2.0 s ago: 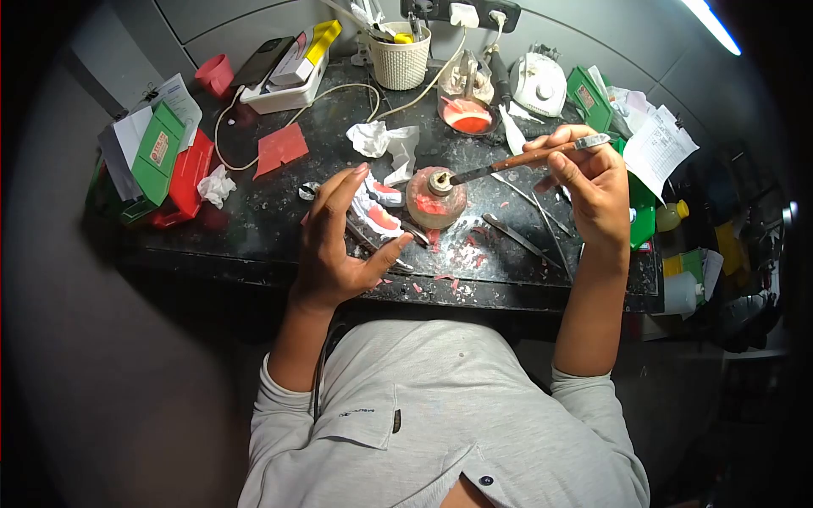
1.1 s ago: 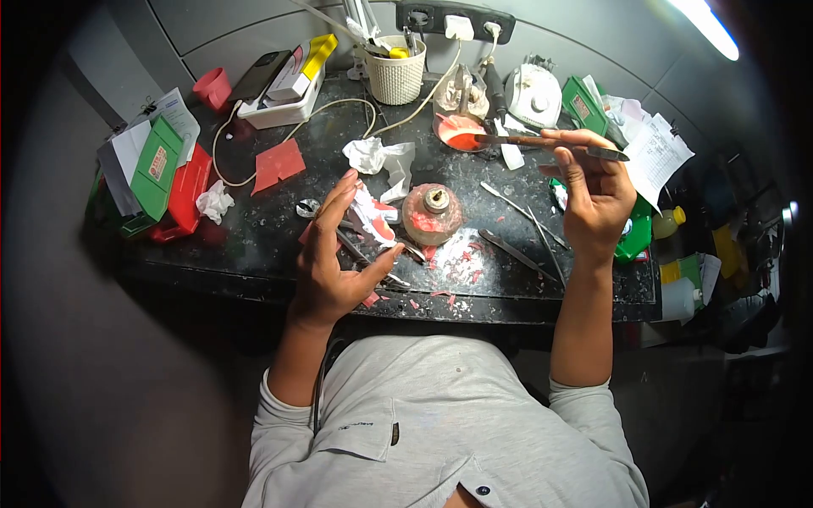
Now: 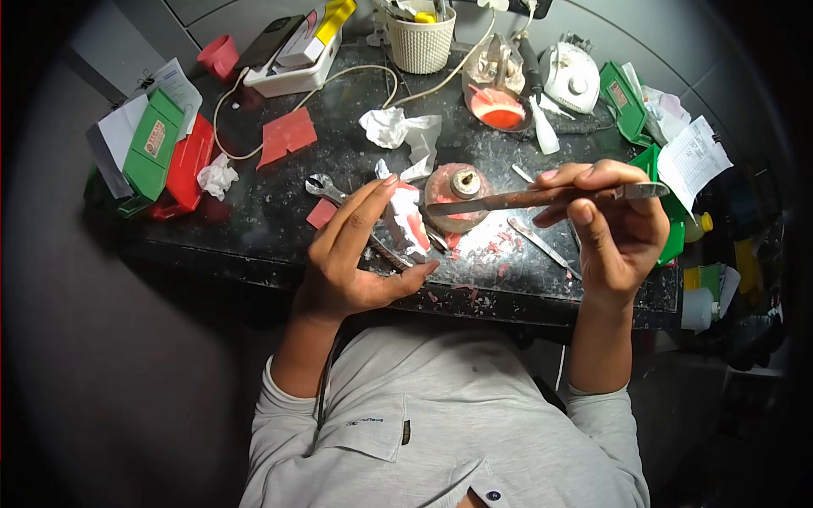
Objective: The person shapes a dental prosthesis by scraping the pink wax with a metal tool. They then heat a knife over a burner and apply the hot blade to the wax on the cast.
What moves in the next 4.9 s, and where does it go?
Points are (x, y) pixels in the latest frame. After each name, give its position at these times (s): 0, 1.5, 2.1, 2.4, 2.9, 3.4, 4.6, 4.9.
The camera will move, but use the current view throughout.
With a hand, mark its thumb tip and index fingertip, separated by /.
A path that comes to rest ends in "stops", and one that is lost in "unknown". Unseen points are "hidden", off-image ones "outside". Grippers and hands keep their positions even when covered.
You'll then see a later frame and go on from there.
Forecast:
wax knife with wooden handle: (533, 198) (530, 220) (595, 134) (577, 144) (548, 162) (510, 192) (517, 199) (519, 198)
left hand: (432, 255)/(392, 179) (431, 260)/(387, 181) (429, 255)/(387, 180) (429, 255)/(387, 179) (432, 263)/(395, 184) (435, 268)/(400, 186) stops
right hand: (577, 194)/(583, 167) (568, 219)/(586, 181) (624, 143)/(627, 128) unknown

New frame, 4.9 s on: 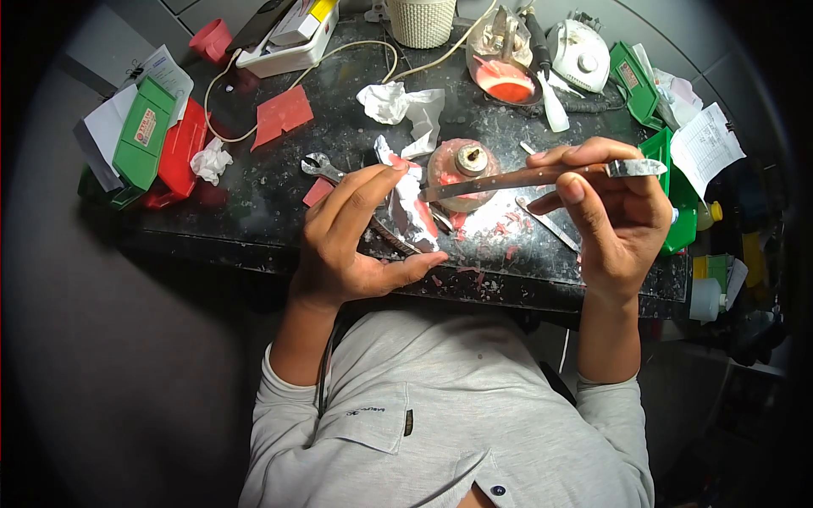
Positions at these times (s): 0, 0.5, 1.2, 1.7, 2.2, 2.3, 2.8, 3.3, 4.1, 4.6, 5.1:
wax knife with wooden handle: (531, 177) (534, 175) (530, 179) (534, 182) (580, 150) (573, 148) (534, 188) (509, 200) (530, 180) (525, 189) (567, 148)
white dental cast with pink wax: (412, 212) (410, 215) (410, 215) (411, 214) (393, 195) (393, 196) (396, 198) (392, 198) (409, 215) stops
left hand: (441, 253)/(401, 165) (441, 254)/(401, 164) (442, 256)/(402, 164) (439, 256)/(400, 166) (419, 208)/(375, 158) (419, 207)/(376, 159) (431, 215)/(375, 161) (432, 217)/(373, 161) (445, 255)/(397, 168) (445, 264)/(402, 170) (440, 264)/(396, 171)
right hand: (567, 174)/(570, 147) (588, 172)/(592, 139) (567, 182)/(574, 149) (579, 182)/(583, 150) (611, 155)/(625, 133) (612, 155)/(625, 133) (568, 202)/(596, 173) (541, 218)/(574, 182) (584, 181)/(596, 154) (570, 186)/(583, 157) (617, 153)/(623, 137)

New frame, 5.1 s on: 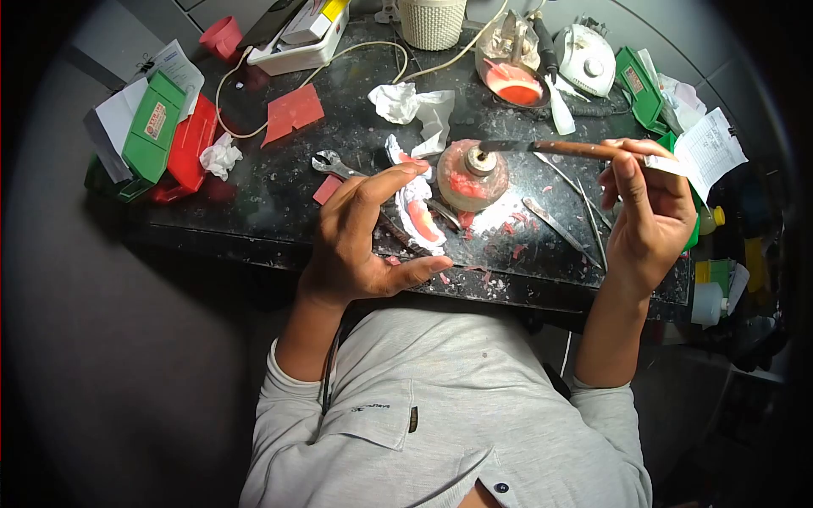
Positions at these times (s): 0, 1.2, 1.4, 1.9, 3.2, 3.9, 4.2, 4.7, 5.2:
wax knife with wooden handle: (574, 150) (552, 173) (538, 184) (529, 189) (531, 185) (549, 182) (533, 194) (532, 196) (553, 197)
left hand: (449, 261)/(408, 169) (412, 245)/(414, 153) (409, 246)/(415, 153) (409, 247)/(416, 154) (412, 253)/(425, 157) (413, 245)/(419, 152) stops
right hand: (622, 155)/(628, 140) (607, 161)/(612, 140) (583, 170)/(589, 148) (561, 181)/(572, 155) (557, 181)/(571, 156) (603, 168)/(609, 147) (561, 195)/(577, 164) (557, 197)/(572, 168) (595, 184)/(601, 161)

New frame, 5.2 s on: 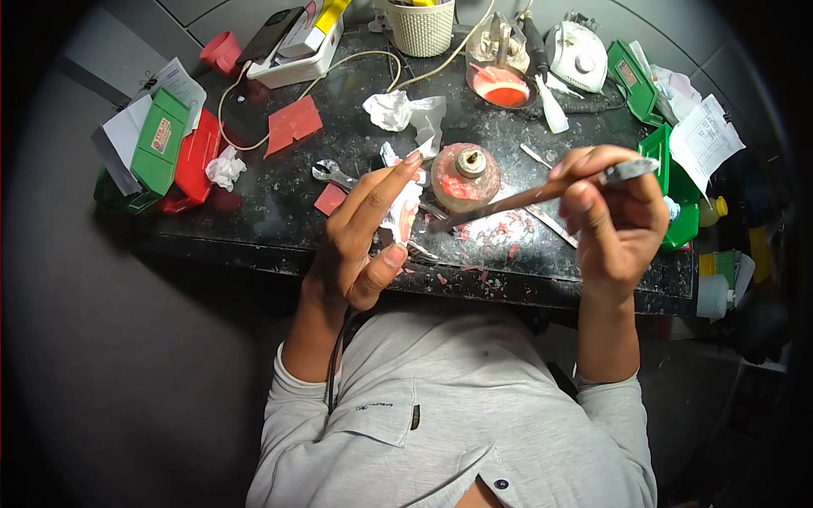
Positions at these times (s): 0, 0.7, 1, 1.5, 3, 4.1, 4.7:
wax knife with wooden handle: (536, 194) (570, 143) (565, 145) (528, 187) (577, 148) (626, 154) (640, 190)
white dental cast with pink wax: (401, 213) (410, 202) (409, 201) (413, 203) (414, 196) (355, 162) (354, 152)
left hand: (404, 245)/(407, 156) (440, 250)/(400, 150) (440, 248)/(400, 151) (440, 250)/(409, 154) (443, 242)/(407, 149) (357, 187)/(340, 132) (307, 127)/(369, 126)
right hand: (577, 179)/(583, 155) (605, 136)/(611, 124) (606, 139)/(610, 125) (559, 185)/(568, 158) (623, 141)/(628, 132) (669, 162)/(670, 150) (673, 198)/(674, 182)

